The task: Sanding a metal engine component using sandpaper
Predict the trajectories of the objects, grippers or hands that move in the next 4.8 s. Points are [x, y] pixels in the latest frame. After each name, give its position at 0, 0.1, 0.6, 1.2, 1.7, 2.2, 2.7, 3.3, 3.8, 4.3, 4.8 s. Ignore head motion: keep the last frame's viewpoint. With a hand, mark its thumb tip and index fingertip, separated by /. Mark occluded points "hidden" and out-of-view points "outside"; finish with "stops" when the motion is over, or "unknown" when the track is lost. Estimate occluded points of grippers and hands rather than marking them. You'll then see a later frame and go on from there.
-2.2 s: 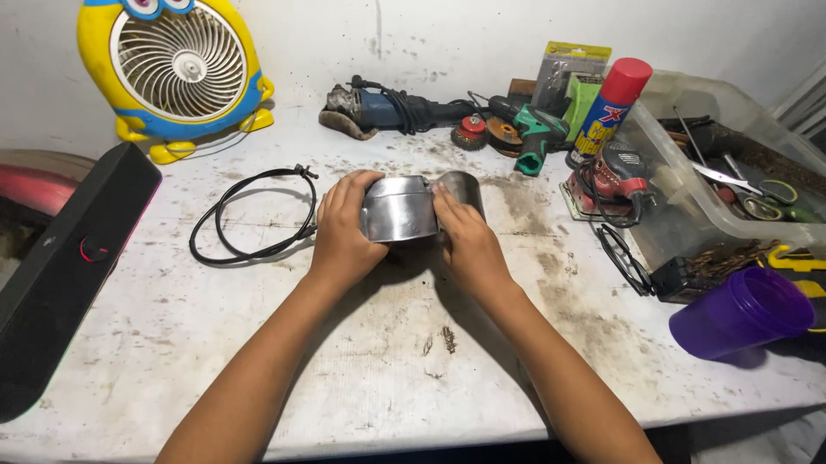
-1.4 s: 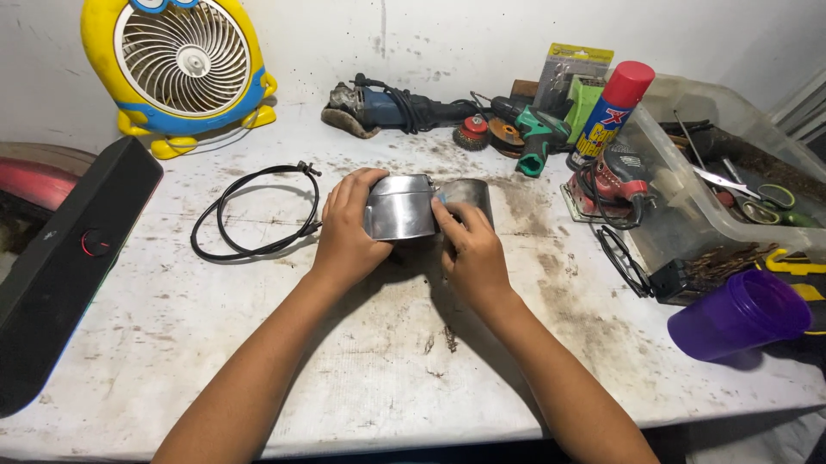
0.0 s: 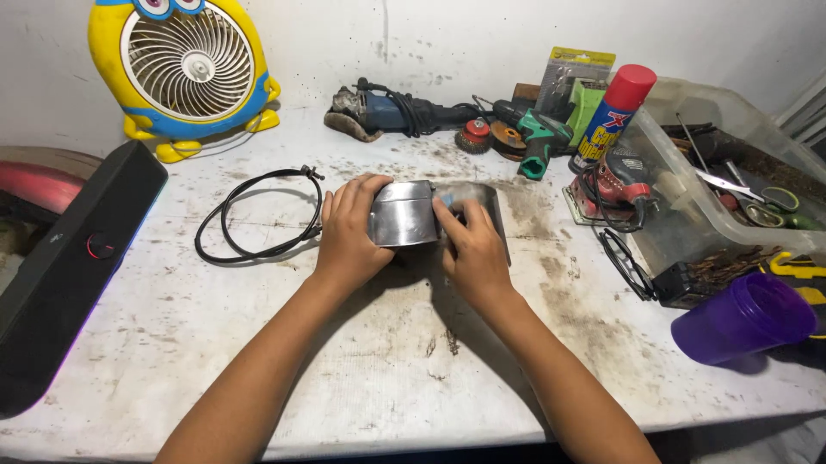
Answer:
sandpaper sheet: [474, 206] [472, 208] [468, 200] [466, 200] [465, 206] [463, 203] [459, 200] [457, 196] [457, 210] [465, 204] [463, 212]
left hand: [396, 239]/[390, 181] [394, 241]/[390, 184] [394, 241]/[392, 184] [394, 247]/[393, 186] [393, 244]/[392, 186] [393, 248]/[393, 188] [394, 248]/[392, 188] [400, 245]/[392, 189] [401, 245]/[391, 188] [403, 248]/[393, 185] [411, 257]/[392, 183]
right hand: [453, 237]/[435, 204] [454, 237]/[434, 202] [446, 221]/[428, 189] [444, 223]/[426, 189] [444, 238]/[423, 199] [441, 234]/[421, 191] [439, 230]/[419, 193] [433, 227]/[412, 189] [434, 249]/[414, 209] [454, 240]/[445, 193] [464, 237]/[464, 195]

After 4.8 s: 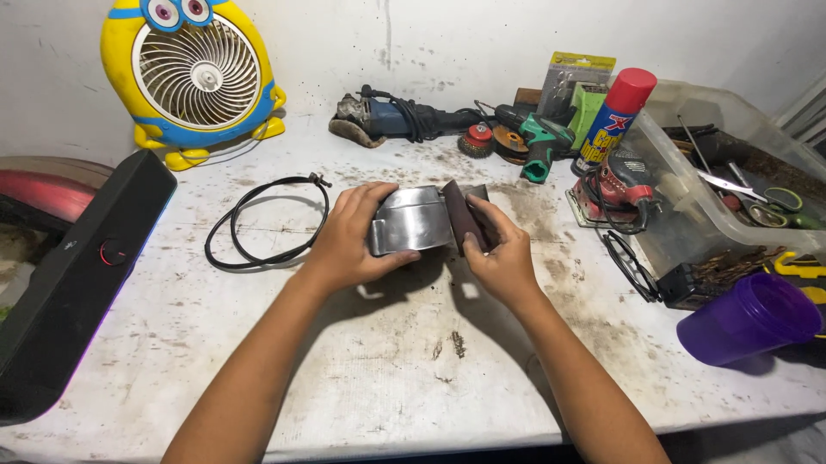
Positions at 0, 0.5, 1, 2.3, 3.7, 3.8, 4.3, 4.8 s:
silver metal engine component with attached black cable: [409, 220] [419, 234] [419, 230] [425, 226] [424, 226] [417, 227] [421, 226] [403, 232]
sandpaper sheet: [466, 215] [474, 215] [478, 201] [488, 208] [490, 205] [482, 207] [483, 202] [454, 210]
left hand: [415, 260]/[395, 187] [433, 278]/[409, 209] [434, 268]/[403, 204] [420, 269]/[416, 200] [439, 275]/[417, 202] [439, 274]/[416, 199] [438, 274]/[415, 200] [426, 264]/[412, 198]
right hand: [467, 240]/[466, 198] [466, 244]/[469, 194] [461, 233]/[457, 202] [468, 243]/[452, 197] [462, 216]/[450, 185] [449, 228]/[436, 195] [456, 216]/[444, 185] [419, 244]/[408, 210]

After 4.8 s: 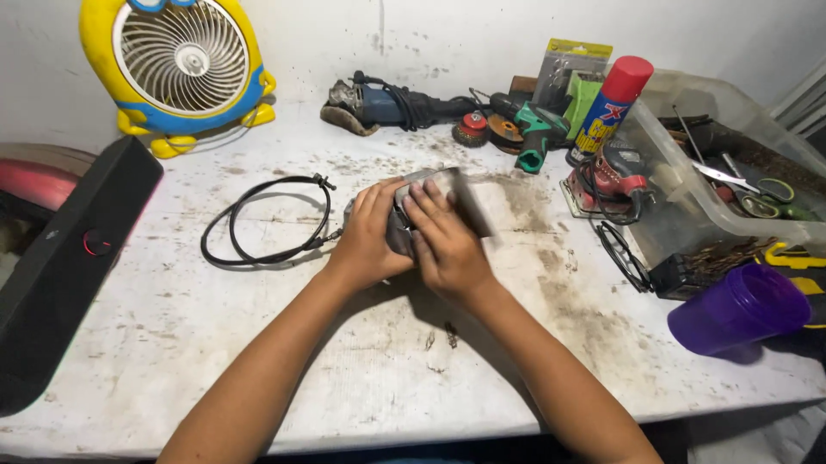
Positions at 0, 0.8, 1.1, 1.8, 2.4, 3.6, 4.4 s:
silver metal engine component with attached black cable: [398, 222] [401, 215] [406, 217] [399, 217] [413, 214] [406, 217] [401, 216]
sandpaper sheet: [449, 200] [457, 198] [464, 196] [450, 196] [476, 189] [461, 191] [458, 193]
right hand: [414, 234]/[402, 199] [417, 223]/[411, 184] [427, 218]/[424, 179] [410, 236]/[400, 201] [444, 206]/[433, 174] [432, 214]/[421, 181] [417, 224]/[413, 184]

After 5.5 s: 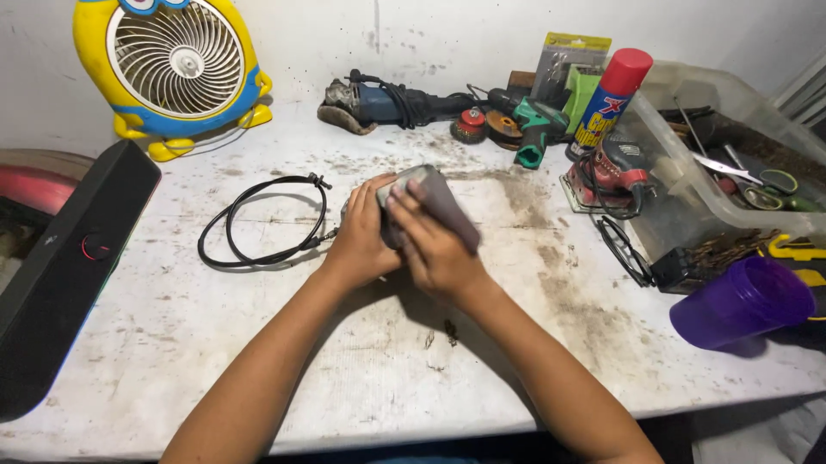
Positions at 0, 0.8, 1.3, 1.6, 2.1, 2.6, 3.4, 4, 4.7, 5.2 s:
silver metal engine component with attached black cable: [388, 219] [405, 214] [393, 215] [390, 217] [405, 213] [391, 215] [404, 212] [406, 212] [400, 214] [390, 216]
sandpaper sheet: [432, 202] [470, 187] [438, 199] [434, 202] [471, 186] [438, 200] [467, 184] [468, 183] [461, 183] [433, 200]
left hand: [411, 245]/[396, 186] [423, 253]/[397, 184] [404, 250]/[396, 185] [412, 245]/[396, 183] [427, 254]/[397, 185] [409, 245]/[397, 183] [420, 251]/[396, 183] [426, 252]/[397, 183] [420, 252]/[395, 183] [410, 243]/[395, 183]
right hand: [396, 236]/[384, 202] [433, 211]/[425, 176] [407, 234]/[393, 200] [400, 231]/[390, 199] [433, 210]/[427, 175] [411, 230]/[396, 197] [431, 208]/[425, 175] [436, 205]/[429, 171] [427, 209]/[424, 175] [406, 228]/[395, 196]

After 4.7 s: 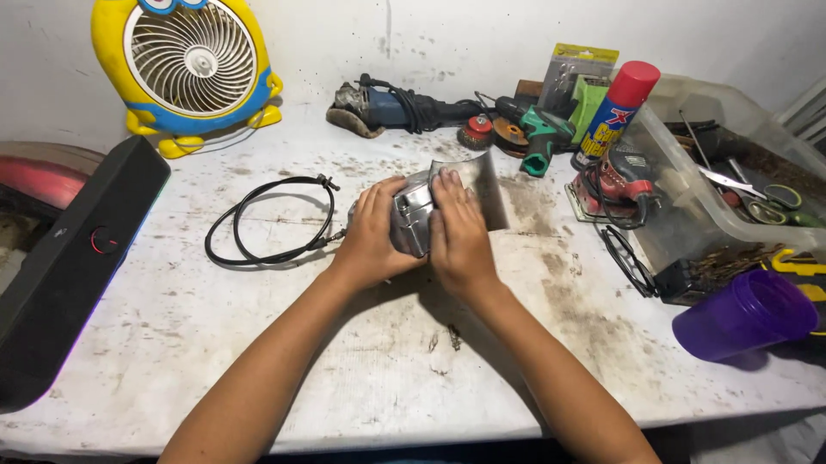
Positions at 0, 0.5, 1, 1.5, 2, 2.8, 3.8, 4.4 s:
sandpaper sheet: [471, 189] [442, 205] [454, 196] [459, 190] [456, 193] [477, 187] [462, 191] [479, 194]
right hand: [436, 214]/[434, 180] [415, 232]/[406, 200] [421, 227]/[410, 196] [426, 216]/[414, 187] [430, 218]/[414, 193] [447, 208]/[439, 182] [448, 211]/[427, 192] [445, 236]/[432, 201]

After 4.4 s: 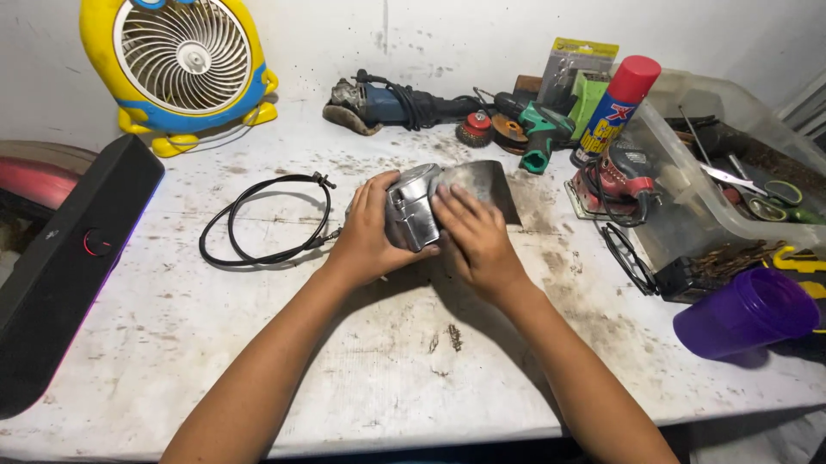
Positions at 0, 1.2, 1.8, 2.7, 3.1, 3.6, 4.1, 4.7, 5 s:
silver metal engine component with attached black cable: [410, 209] [405, 195] [396, 194] [416, 207] [416, 204] [413, 205] [395, 184] [389, 183] [388, 182]
sandpaper sheet: [479, 192] [471, 183] [446, 200] [483, 178] [484, 185] [480, 197] [447, 212] [449, 203] [452, 197]
left hand: [434, 254]/[398, 180] [415, 239]/[384, 168] [415, 240]/[386, 168] [408, 252]/[400, 179] [408, 250]/[399, 176] [406, 248]/[395, 176] [402, 228]/[375, 160] [407, 217]/[374, 160] [407, 222]/[372, 159]
right hand: [444, 235]/[431, 200] [410, 246]/[431, 178] [389, 284]/[403, 203] [427, 230]/[442, 170] [436, 228]/[449, 172] [419, 248]/[447, 178] [385, 280]/[400, 210] [411, 259]/[407, 219] [414, 251]/[414, 215]

